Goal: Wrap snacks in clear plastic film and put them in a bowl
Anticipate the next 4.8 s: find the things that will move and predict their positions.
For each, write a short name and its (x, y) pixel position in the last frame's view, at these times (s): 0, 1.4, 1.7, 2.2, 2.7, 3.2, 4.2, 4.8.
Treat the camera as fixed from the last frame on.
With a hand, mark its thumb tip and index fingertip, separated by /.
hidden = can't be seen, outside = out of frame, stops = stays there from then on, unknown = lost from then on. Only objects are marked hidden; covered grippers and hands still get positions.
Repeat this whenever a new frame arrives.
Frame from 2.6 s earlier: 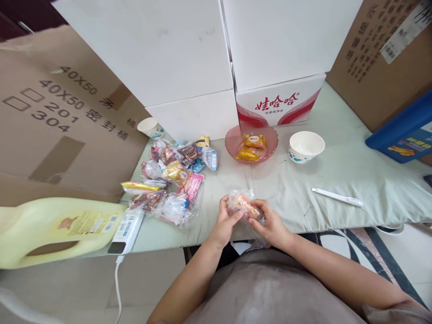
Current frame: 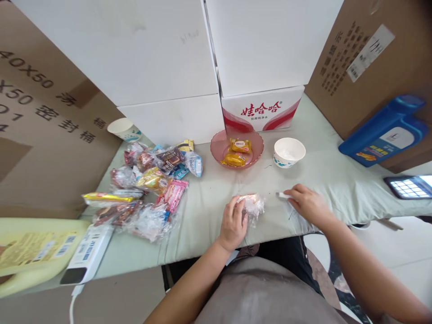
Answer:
orange snack packet: (249, 202) (250, 205) (243, 203) (256, 203) (238, 151) stops
clear plastic film: (252, 208) (242, 208) (241, 206) (241, 220) (240, 218) (243, 219) (238, 208) (241, 201)
white utility knife: (300, 200) (316, 199) stops
left hand: (245, 214)/(247, 207) (240, 247)/(242, 247) (230, 207)/(234, 202) (230, 216)/(233, 208) (246, 227)/(251, 216) (238, 212)/(240, 208) (218, 243)/(221, 231) (218, 212)/(211, 192)
right hand: (289, 199)/(283, 195) (264, 217)/(266, 213) (253, 207)/(246, 205) (259, 213)/(248, 193) (233, 202)/(230, 197) (257, 206)/(256, 203) (279, 248)/(267, 220) (270, 187)/(267, 189)

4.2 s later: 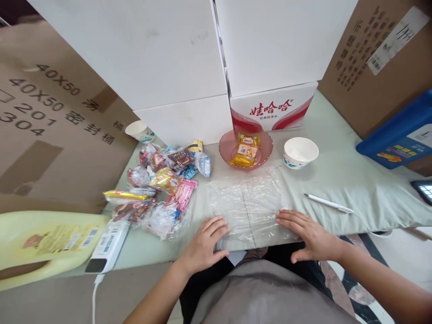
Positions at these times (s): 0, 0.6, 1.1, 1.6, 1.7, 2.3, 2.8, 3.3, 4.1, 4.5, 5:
clear plastic film: (246, 209) (249, 202) (246, 206) (251, 203) (252, 204) (260, 200) (256, 195) (258, 206) (261, 202) (262, 206) (266, 210)
left hand: (226, 244)/(229, 232) (226, 212)/(220, 192) (214, 202)/(208, 198) (242, 218)/(241, 198) (236, 223)/(233, 200) (224, 208)/(227, 209) (239, 200)/(238, 188) (249, 217)/(248, 204) (257, 223)/(256, 204) (257, 199)/(257, 196) (262, 207)/(265, 199)
right hand: (289, 253)/(276, 222) (279, 189)/(277, 191) (276, 193)/(277, 185) (263, 209)/(262, 189) (271, 213)/(272, 189) (298, 212)/(293, 210) (272, 200)/(273, 185) (287, 237)/(284, 213) (259, 187)/(257, 180) (263, 186)/(263, 179) (270, 231)/(262, 230)

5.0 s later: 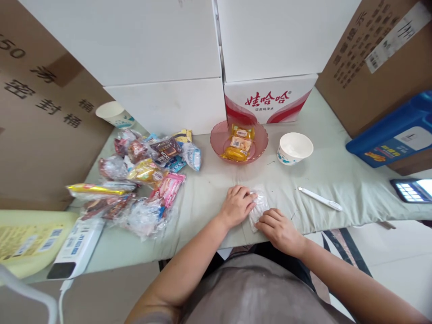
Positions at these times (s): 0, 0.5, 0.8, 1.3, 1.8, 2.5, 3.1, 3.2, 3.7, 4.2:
clear plastic film: (258, 207) (250, 197) (251, 194) (250, 199) hidden hidden hidden hidden hidden hidden
white utility knife: (320, 199) (320, 199) (320, 199) (320, 199) (320, 199) (316, 196) (276, 203) (262, 210) (307, 199) (310, 200)
light blue snack packet: (192, 156) (192, 156) (192, 156) (192, 156) (192, 156) (190, 155) (249, 205) (247, 204) (245, 203) (243, 200)
clear plastic film: (192, 155) (192, 155) (192, 155) (192, 155) (192, 155) (191, 154) (251, 204) (249, 202) (242, 201) (241, 195)
left hand: (254, 203)/(257, 195) (241, 196)/(248, 181) (252, 201)/(251, 202) (251, 206)/(245, 191) (251, 208)/(247, 192) (195, 167)/(189, 149) (246, 224)/(249, 210) (241, 219)/(240, 204) (216, 194)/(216, 194) (231, 206)/(230, 194)
right hand: (262, 228)/(254, 227) (250, 188)/(249, 188) (254, 184)/(255, 185) (256, 206)/(248, 201) (286, 156)/(285, 155) (306, 194)/(304, 190) (277, 205)/(268, 198) (266, 210)/(257, 204) (306, 199)/(300, 194) (256, 199)/(253, 191)

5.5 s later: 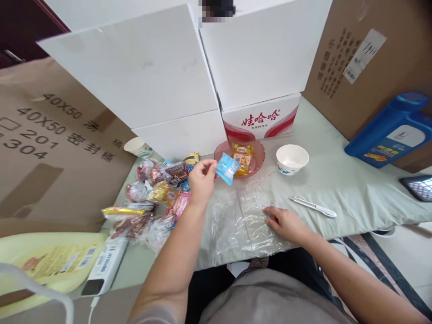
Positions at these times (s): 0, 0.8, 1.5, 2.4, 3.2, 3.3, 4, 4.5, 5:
light blue snack packet: (227, 167) (224, 157) stops
clear plastic film: (242, 219) (247, 224) (243, 211) (240, 214) (245, 212) (243, 210) (248, 218) (250, 214) (236, 206)
left hand: (217, 163)/(216, 163) (228, 266)/(231, 240) (213, 213)/(210, 207) (221, 241)/(217, 223) (212, 212)/(209, 204) (226, 214)/(223, 202) (264, 253)/(269, 237) (261, 255)/(256, 225) (256, 247)/(256, 225)
right hand: (268, 219)/(264, 212) (285, 255)/(275, 230) (272, 203)/(271, 194) (273, 237)/(267, 211) (275, 202)/(276, 195) (261, 215)/(261, 199) (287, 251)/(279, 245) (264, 213)/(257, 201) (240, 198)/(236, 190)

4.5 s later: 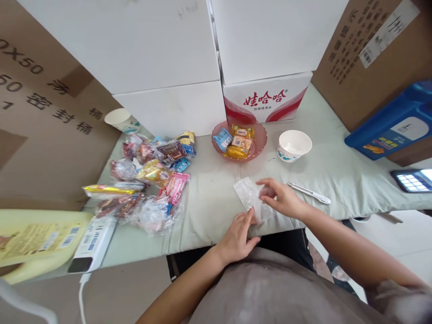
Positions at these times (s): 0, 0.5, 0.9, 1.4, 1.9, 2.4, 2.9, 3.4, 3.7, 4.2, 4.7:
clear plastic film: (249, 198) (234, 190) (238, 193) (243, 198) (251, 215) (247, 204) (249, 198) (259, 186) hidden hidden hidden
left hand: (257, 237)/(255, 209) (253, 229)/(254, 209) (235, 194)/(237, 193) (240, 196)/(244, 189) (249, 212)/(255, 197) (243, 206)/(251, 188) (246, 203)/(244, 198) (243, 204)/(244, 188) (245, 203)/(247, 189) (209, 206)/(212, 198) (163, 213)/(153, 195)
right hand: (264, 198)/(257, 186) (238, 182)/(234, 174) (235, 184)/(233, 176) (247, 232)/(242, 206) (259, 235)/(253, 228) (254, 207)/(249, 207) (254, 189)/(255, 187) (267, 188)/(260, 187) (290, 152)/(287, 152) (293, 146)/(295, 143) (307, 195)/(304, 190)

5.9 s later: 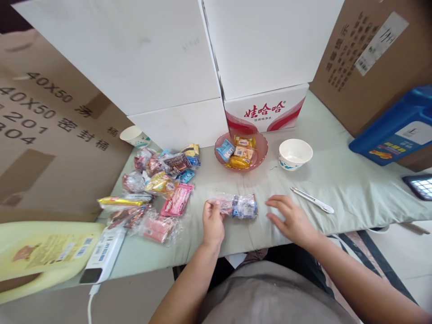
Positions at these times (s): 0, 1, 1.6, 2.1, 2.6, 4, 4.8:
dark blue snack packet: (244, 207) (243, 208) (252, 206) (219, 182) (259, 152) stops
clear plastic film: (235, 206) (248, 212) (253, 232) (242, 220) (246, 221) (248, 207) (248, 205)
left hand: (220, 200)/(220, 204) (240, 223)/(241, 226) (254, 215)/(254, 196) (227, 183)/(221, 176) (257, 137)/(255, 141) (214, 210)/(216, 212) (237, 220)/(231, 198)
right hand: (270, 213)/(265, 202) (266, 207)/(257, 200) (262, 204)/(257, 196) (254, 211)/(254, 192) (255, 209)/(254, 192) (283, 206)/(282, 202) (262, 211)/(264, 188)

